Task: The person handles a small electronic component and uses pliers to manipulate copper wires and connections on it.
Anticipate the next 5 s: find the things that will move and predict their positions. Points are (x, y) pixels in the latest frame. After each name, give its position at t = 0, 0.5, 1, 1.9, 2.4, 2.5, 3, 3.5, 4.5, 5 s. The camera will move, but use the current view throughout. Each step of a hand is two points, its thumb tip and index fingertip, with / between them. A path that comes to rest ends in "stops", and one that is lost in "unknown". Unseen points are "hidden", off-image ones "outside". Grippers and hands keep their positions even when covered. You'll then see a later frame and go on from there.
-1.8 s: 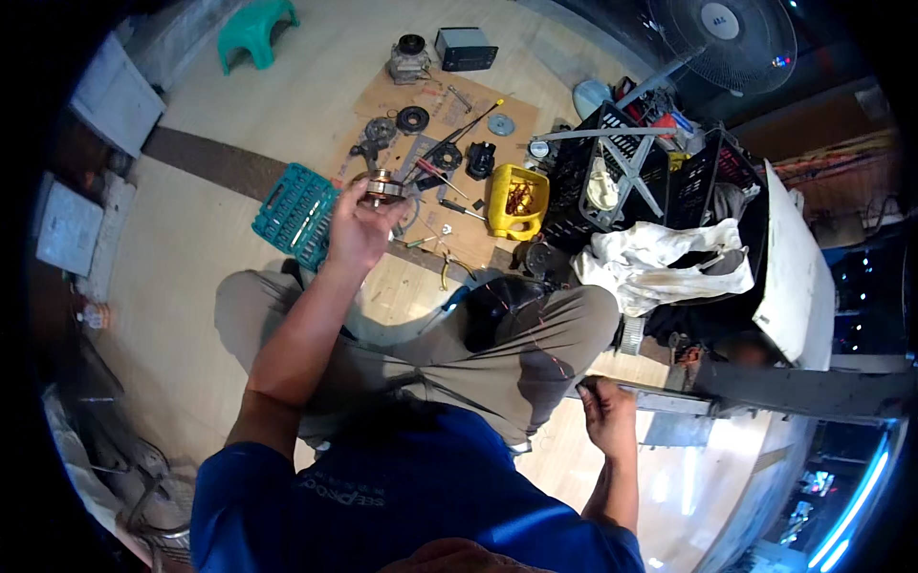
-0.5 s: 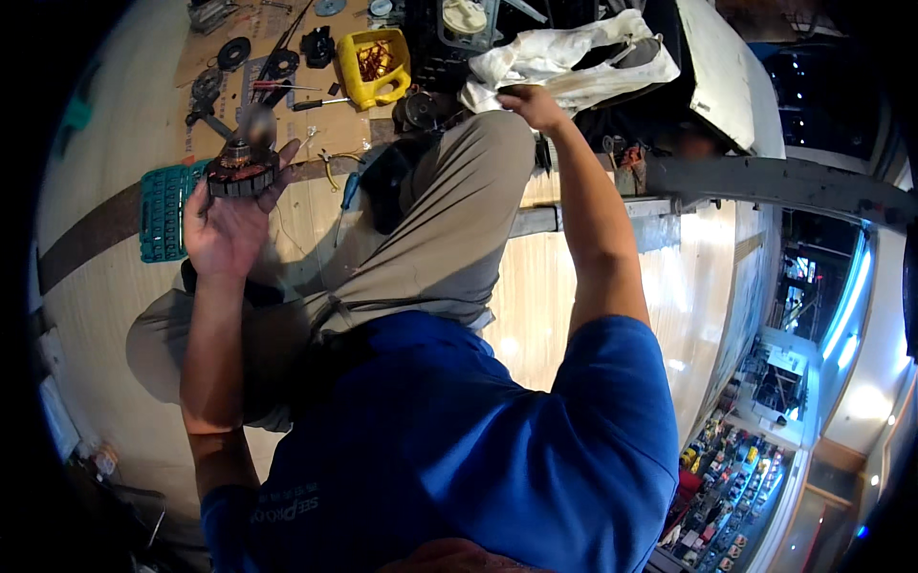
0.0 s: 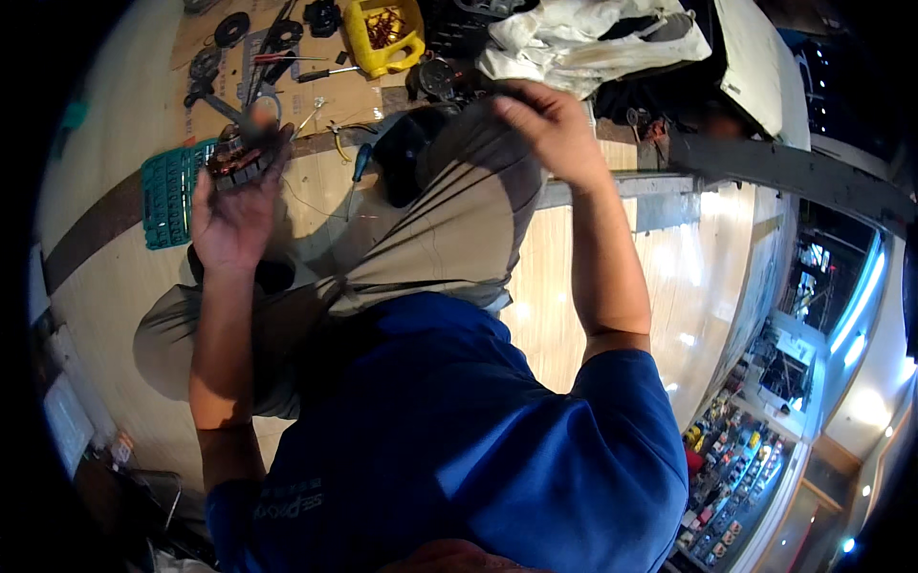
copper-wound motor armature: (241, 158) (252, 154) (187, 184) (206, 228) (251, 181) (265, 151) (254, 154) (225, 164) (215, 152) (208, 149)
thin copper wire strand: (316, 209) hidden hidden hidden hidden hidden hidden hidden (393, 233) (392, 179)
left hand: (202, 174)/(240, 121) (208, 181)/(255, 131) (152, 212)/(195, 147) (180, 260)/(207, 183) (206, 201)/(245, 150) (214, 185)/(250, 135) (216, 168)/(261, 127) (217, 184)/(227, 121) (216, 163)/(198, 133) (215, 167)/(191, 129)
right hand: (501, 103)/(495, 91) (346, 250)/(337, 250) (571, 257)/(566, 266) (678, 150)/(688, 158) (559, 167)/(558, 159) (569, 162)/(567, 151) (318, 214)/(313, 209) (386, 152)/(383, 142) (493, 308)/(486, 300) (565, 281)/(561, 278)

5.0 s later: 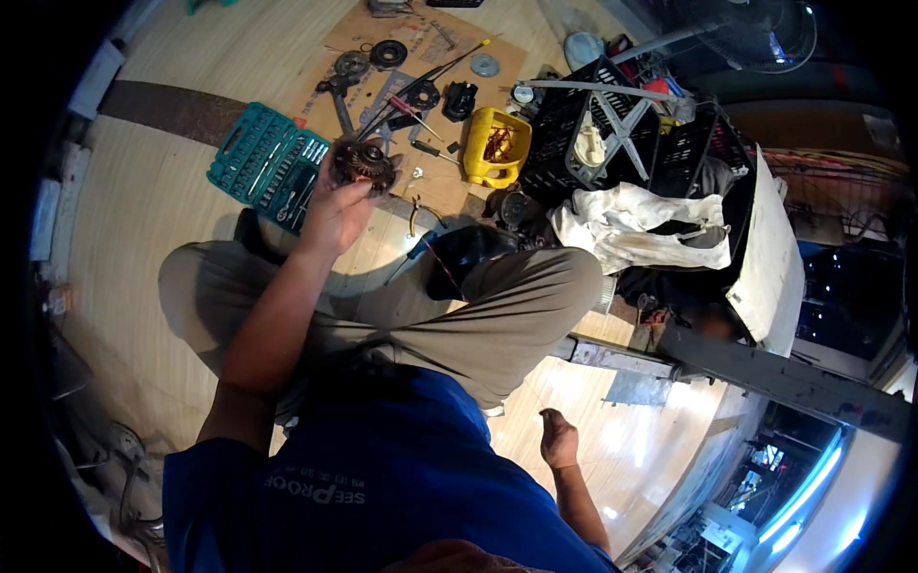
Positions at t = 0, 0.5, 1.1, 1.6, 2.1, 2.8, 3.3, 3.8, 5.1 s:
copper-wound motor armature: (364, 165) (402, 208) (401, 218) (395, 204) (383, 182) (382, 185) (380, 186) (413, 212) (385, 191)
thin copper wire strand: (448, 275) (448, 263) (450, 236) (443, 241) hidden hidden hidden hidden hidden
left hand: (366, 186)/(358, 134) (394, 240)/(411, 158) (386, 249)/(411, 167) (373, 220)/(407, 158) (379, 201)/(384, 150) (373, 202)/(386, 152) (376, 202)/(379, 150) (410, 249)/(414, 165) (364, 183)/(386, 166)
right hand: (546, 416)/(544, 413) (564, 332)/(569, 313) (467, 258)/(456, 268) (469, 278)/(470, 278) (462, 410)/(448, 400) (630, 359)/(628, 352) (517, 436)/(514, 438) (564, 321)/(575, 295) (438, 348)/(438, 347)

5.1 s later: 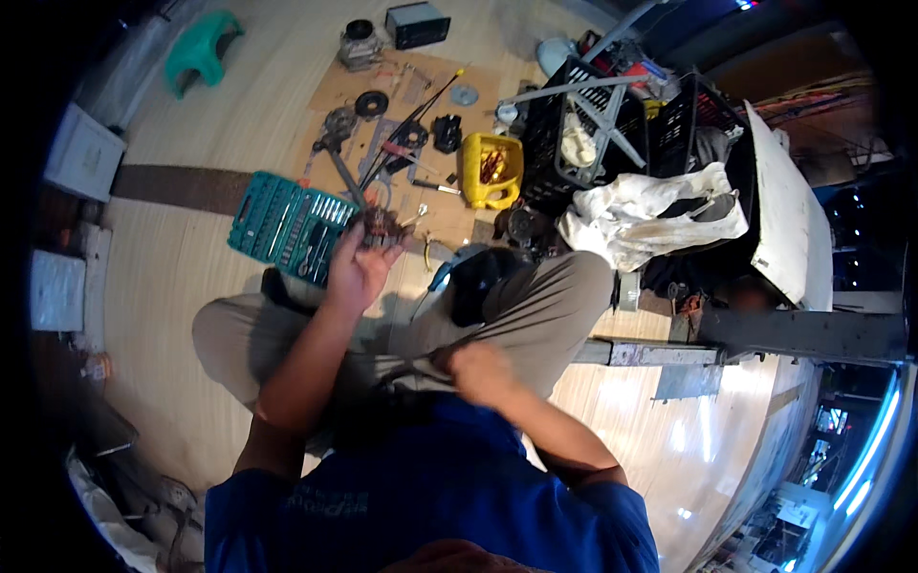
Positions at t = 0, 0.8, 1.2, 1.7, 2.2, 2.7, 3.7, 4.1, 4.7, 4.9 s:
thin copper wire strand: hidden hidden hidden hidden hidden hidden (465, 308) (468, 332) (449, 337) (435, 340)
left hand: (358, 225)/(376, 207) (361, 220)/(355, 203) (331, 217)/(363, 204) (354, 234)/(389, 206) (360, 250)/(391, 212) (378, 245)/(382, 207) (342, 222)/(372, 217) (348, 225)/(376, 213) (346, 228)/(379, 211) (354, 234)/(384, 213)
right hand: (457, 368)/(459, 367) (503, 442)/(491, 434) (589, 430)/(589, 432) (582, 427)/(593, 387) (418, 280)/(411, 285) (406, 350)/(401, 343) (556, 380)/(551, 377) (585, 458)/(584, 455) (607, 403)/(602, 401) (503, 312)/(506, 294)

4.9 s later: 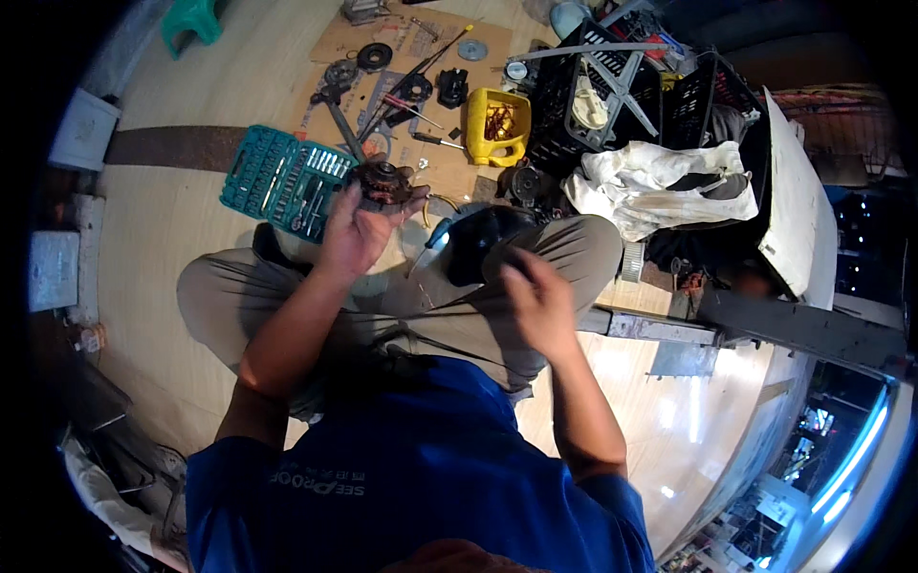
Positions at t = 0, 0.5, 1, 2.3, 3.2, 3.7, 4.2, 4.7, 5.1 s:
copper-wound motor armature: (383, 185) (385, 198) (382, 184) (379, 186) (391, 206) (388, 190) (371, 180) (377, 185) (394, 186)
thin copper wire strand: (433, 298) (429, 201) (440, 209) hidden (438, 206) hidden hidden hidden hidden
left hand: (353, 180)/(386, 160) (367, 198)/(385, 168) (356, 179)/(386, 162) (345, 175)/(388, 169) (365, 203)/(400, 170) (358, 186)/(394, 165) (378, 185)/(367, 159) (356, 178)/(378, 164) (365, 180)/(397, 158)
right hand: (507, 272)/(512, 253) (441, 216)/(431, 227) (469, 242)/(472, 242) (560, 448)/(557, 445) (438, 234)/(431, 241) (443, 263)/(454, 265) (507, 341)/(504, 336) (580, 421)/(580, 423) (528, 458)/(532, 436)

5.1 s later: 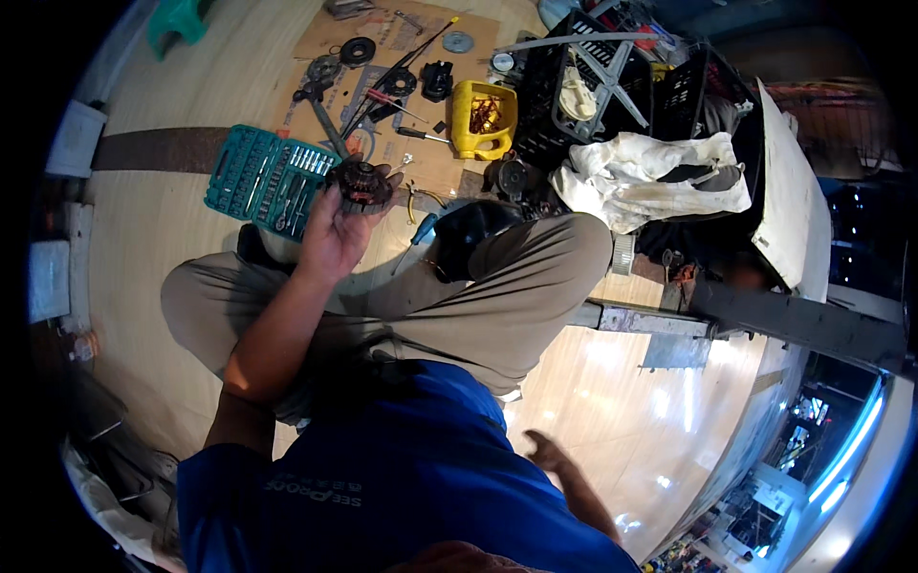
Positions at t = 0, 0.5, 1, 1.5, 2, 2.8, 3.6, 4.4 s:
copper-wound motor armature: (361, 188) (364, 201) (350, 192) (349, 191) (342, 189) (366, 192) (368, 193) (376, 206)
thin copper wire strand: hidden hidden hidden (452, 205) hidden hidden hidden (394, 247)
left hand: (331, 184)/(363, 158) (342, 204)/(362, 167) (341, 201)/(345, 164) (345, 195)/(347, 166) (331, 185)/(334, 170) (335, 184)/(354, 164) (352, 201)/(357, 160) (363, 205)/(369, 172)
right hand: (523, 453)/(526, 431) (377, 239)/(369, 248) (377, 303)/(376, 296) (515, 228)/(515, 221) (542, 384)/(540, 385) (551, 295)/(563, 271) (381, 273)/(377, 255) (403, 286)/(399, 268)

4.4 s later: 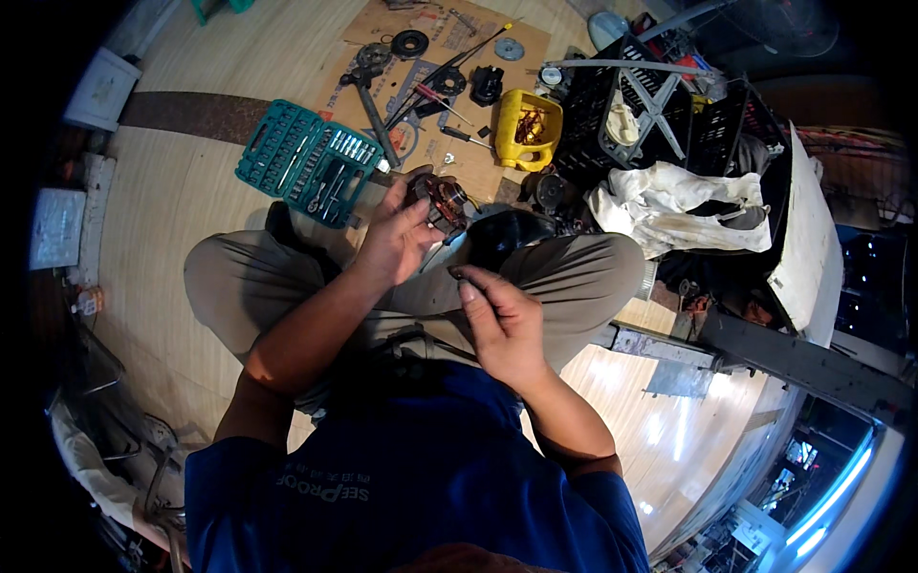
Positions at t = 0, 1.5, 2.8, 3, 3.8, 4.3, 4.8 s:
copper-wound motor armature: (438, 205) (418, 186) (418, 181) (427, 190) (434, 201) (448, 207) (429, 192)
thin copper wire strand: (459, 249) (461, 300) hidden hidden hidden (537, 253) hidden
left hand: (427, 201)/(434, 169) (402, 179)/(403, 158) (409, 185)/(407, 154) (413, 197)/(412, 151) (427, 213)/(422, 169) (437, 223)/(447, 178) (408, 185)/(415, 158)
right hand: (463, 289)/(460, 271) (486, 355)/(487, 349) (537, 480)/(537, 475) (586, 429)/(590, 407) (438, 288)/(437, 286) (571, 273)/(568, 269) (519, 367)/(513, 357)

